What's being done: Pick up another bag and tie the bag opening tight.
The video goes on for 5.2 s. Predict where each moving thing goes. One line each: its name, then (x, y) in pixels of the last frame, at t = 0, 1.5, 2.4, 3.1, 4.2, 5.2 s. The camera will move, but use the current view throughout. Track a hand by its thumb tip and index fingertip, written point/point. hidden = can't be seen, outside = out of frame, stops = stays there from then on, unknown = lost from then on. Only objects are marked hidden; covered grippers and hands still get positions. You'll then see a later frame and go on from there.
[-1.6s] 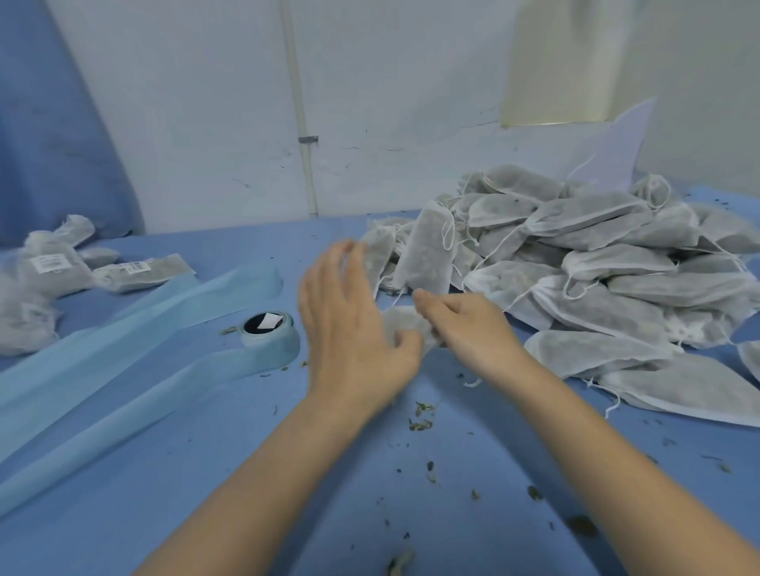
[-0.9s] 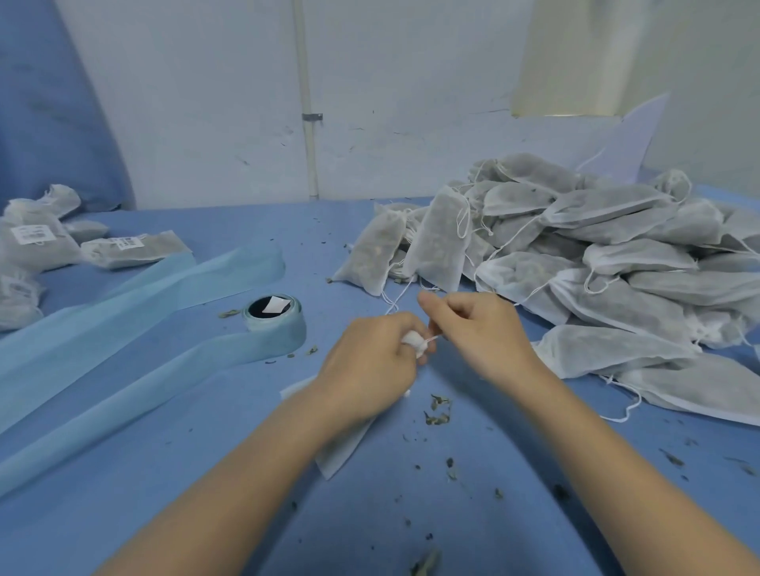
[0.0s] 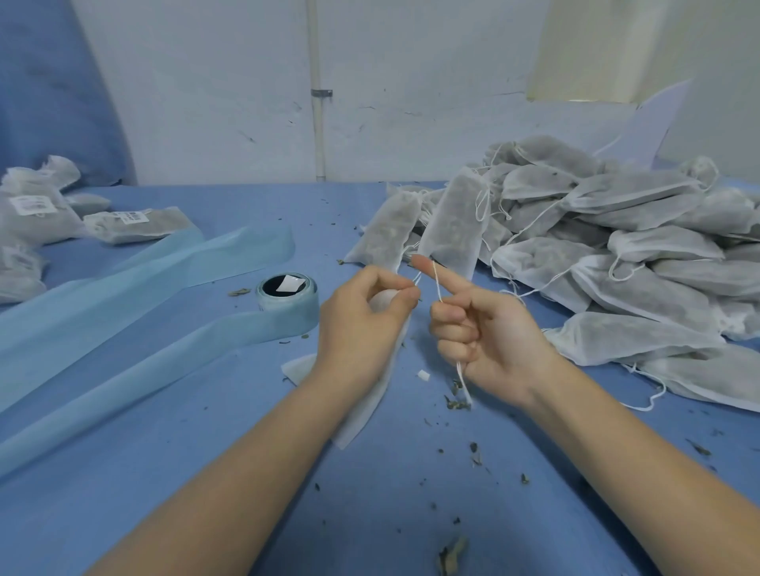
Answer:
white mesh drawstring bag: (354, 374) (335, 378) (334, 374) (418, 398) (431, 310) (245, 230)
left hand: (415, 286)/(416, 289) (419, 286)/(419, 302) (425, 298)/(421, 293) (428, 273)/(435, 279) (407, 295)/(423, 299) (223, 219)/(220, 221)
right hand: (438, 309)/(409, 260) (430, 300)/(426, 314) (432, 299)/(437, 310) (436, 277)/(435, 290) (449, 277)/(452, 284) (300, 319)/(315, 264)

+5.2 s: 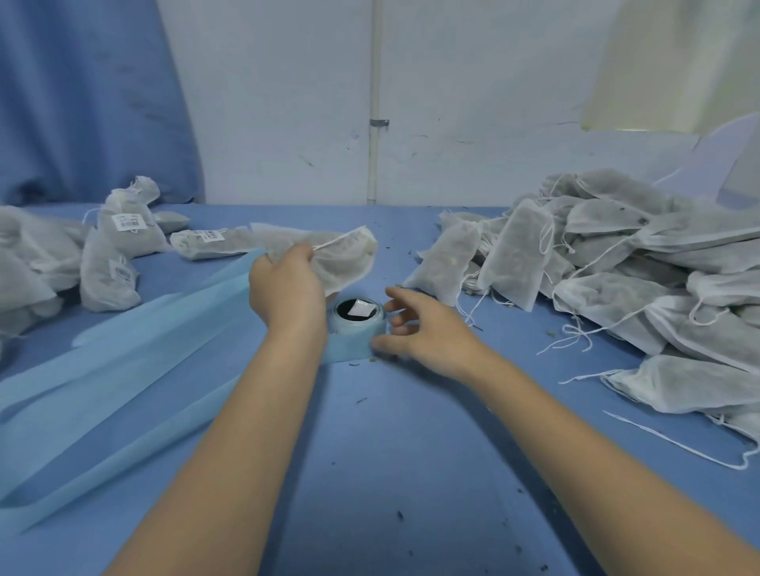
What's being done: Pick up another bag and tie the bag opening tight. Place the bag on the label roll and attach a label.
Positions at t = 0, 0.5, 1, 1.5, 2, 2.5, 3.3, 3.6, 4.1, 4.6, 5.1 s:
white mesh drawstring bag: (327, 257) (336, 261) (356, 275) (359, 277) (362, 278) (360, 278) (437, 262) (460, 272) (456, 287) (469, 288) (121, 105)
small white printed label: hidden hidden (370, 339) (372, 333) (371, 344) (358, 375) (463, 279) (479, 279) (461, 294) (474, 282) hidden
left hand: (308, 246)/(306, 248) (316, 247)/(312, 254) (333, 258)/(328, 267) (337, 258)/(331, 267) (341, 262)/(333, 268) (337, 260)/(329, 269) (438, 270)/(433, 258) (456, 280)/(454, 261) (459, 268)/(443, 263) (478, 297)/(455, 279) (392, 260)/(439, 263)
right hand: (368, 342)/(381, 290) (329, 345)/(346, 300) (363, 355)/(374, 309) (367, 338)/(380, 334) (363, 343)/(386, 349) (348, 393)/(372, 390) (467, 282)/(462, 280) (481, 278)/(469, 280) (459, 290)/(499, 300) (488, 284)/(501, 281) (334, 178)/(363, 183)

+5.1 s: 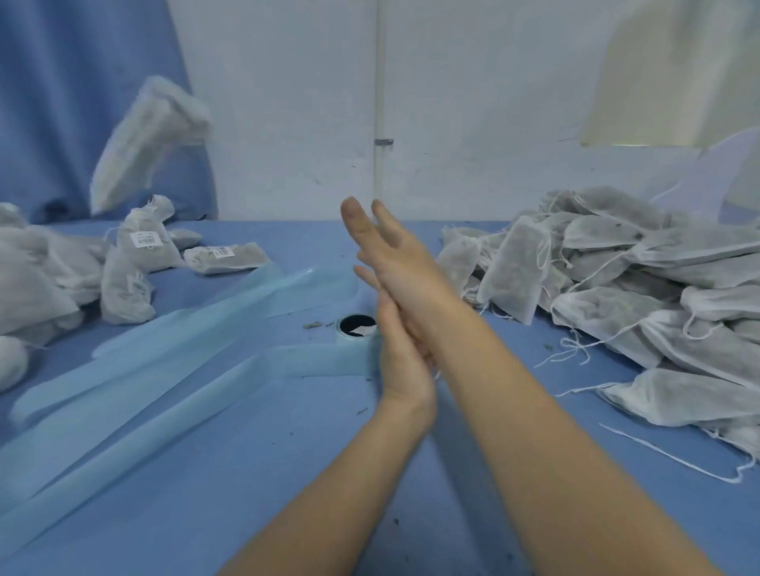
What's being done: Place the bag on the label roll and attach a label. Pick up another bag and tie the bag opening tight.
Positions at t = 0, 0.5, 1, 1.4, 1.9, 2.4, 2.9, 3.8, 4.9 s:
white mesh drawstring bag: (685, 399) (685, 399) (719, 404) (523, 331) (498, 355) (449, 381) (439, 393) (450, 389) (430, 390)
left hand: (389, 277)/(435, 279) (504, 365)/(528, 376) (619, 383)/(613, 346) (515, 326)/(522, 352) (550, 332)/(518, 334) (517, 345)/(527, 307) (504, 342)/(513, 325) (530, 348)/(537, 364) (520, 334)/(527, 345)
right hand: (334, 202)/(364, 204) (484, 281)/(474, 265) (597, 317)/(588, 303) (565, 299)/(566, 307) (529, 331)/(519, 360) (544, 316)/(523, 357) (543, 328)/(515, 333) (546, 318)/(549, 363) (519, 355)/(490, 315)

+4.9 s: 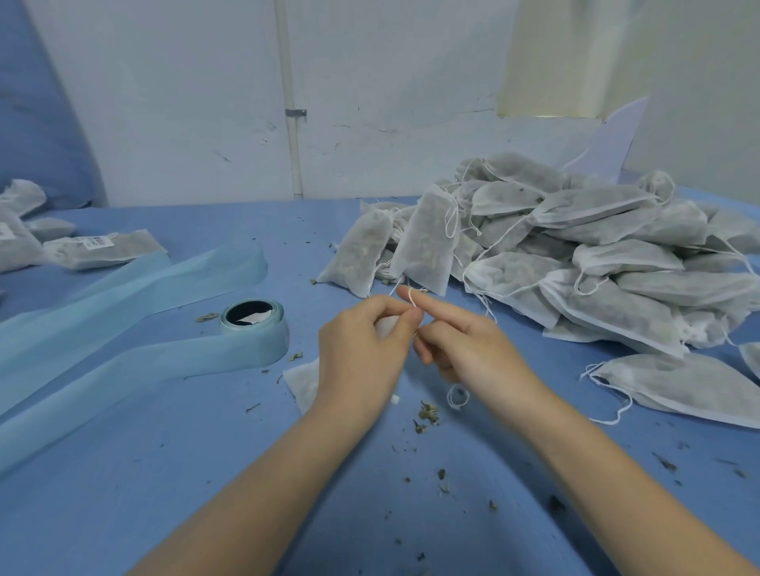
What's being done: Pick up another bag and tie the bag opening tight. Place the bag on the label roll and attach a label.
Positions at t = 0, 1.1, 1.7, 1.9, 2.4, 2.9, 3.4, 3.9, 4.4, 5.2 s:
white mesh drawstring bag: (338, 374) (336, 375) (333, 373) (332, 378) (330, 379) (413, 412) (444, 360) (411, 340) (292, 280) (248, 276)
left hand: (417, 305)/(424, 316) (412, 304)/(422, 312) (413, 312)/(413, 299) (414, 312)/(423, 299) (412, 296)/(426, 302) (368, 264)/(382, 272) (431, 318)/(441, 337) (421, 301)/(425, 315) (268, 260)/(273, 269) (223, 251)/(219, 261)
right hand: (420, 328)/(387, 288) (421, 314)/(415, 316) (424, 315)/(412, 318) (424, 312)/(417, 317) (422, 304)/(414, 304) (406, 294)/(407, 301) (486, 266)/(486, 265) (414, 328)/(417, 326) (338, 305)/(331, 289) (225, 348)/(254, 303)

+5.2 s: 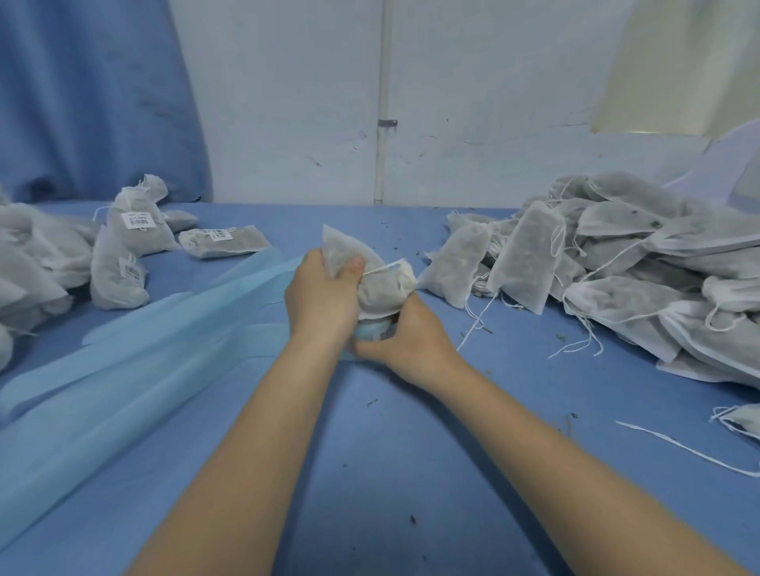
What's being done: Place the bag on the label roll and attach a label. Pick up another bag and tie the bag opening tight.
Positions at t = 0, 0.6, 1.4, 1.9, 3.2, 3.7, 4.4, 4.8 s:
white mesh drawstring bag: (368, 279) (364, 281) (364, 281) (435, 286) (437, 239) hidden hidden hidden
white mesh drawstring bag: (528, 257) (528, 257) (528, 257) (528, 257) (528, 257) (528, 257) (533, 248) (553, 285)
small white printed label: hidden hidden (371, 369) (448, 304) (443, 234) hidden hidden hidden
left hand: (351, 254)/(343, 262) (345, 258)/(338, 268) (345, 258)/(337, 268) (434, 276)/(429, 277) (426, 245)/(429, 247) (434, 263)/(465, 271) (530, 276)/(497, 255) (534, 307)/(529, 284)
right hand: (343, 343)/(366, 304) (371, 341)/(378, 323) (359, 379)/(378, 372) (440, 298)/(452, 297) (432, 242)/(460, 238) (423, 233)/(399, 258) (574, 282)/(565, 283) (590, 281)/(597, 260)

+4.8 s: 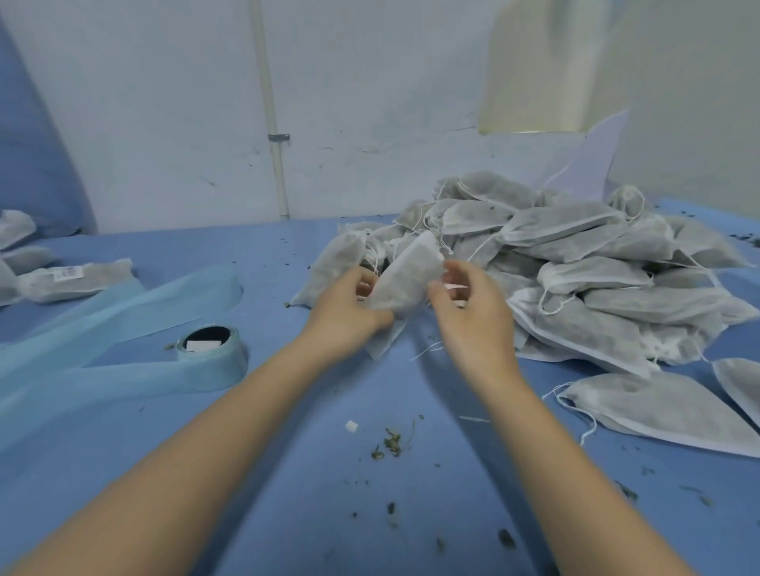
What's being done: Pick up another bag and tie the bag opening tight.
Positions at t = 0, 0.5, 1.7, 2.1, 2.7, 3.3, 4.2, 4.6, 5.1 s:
white mesh drawstring bag: (404, 287) (338, 336) (271, 409) (254, 416) (278, 416) (268, 423) (243, 409) (239, 412) (261, 403)
left hand: (389, 312)/(384, 290) (362, 373)/(345, 290) (336, 345)/(370, 363) (315, 314)/(324, 340) (344, 318)/(344, 329) (330, 312)/(339, 335) (340, 333)/(348, 352) (333, 328)/(347, 343) (343, 327)/(346, 321)
right hand: (429, 281)/(440, 259) (367, 320)/(360, 306) (399, 309)/(401, 313) (403, 313)/(399, 329) (354, 317)/(336, 287) (333, 337)/(347, 323) (337, 343)/(338, 351) (352, 334)/(346, 344) (355, 325)/(363, 333)

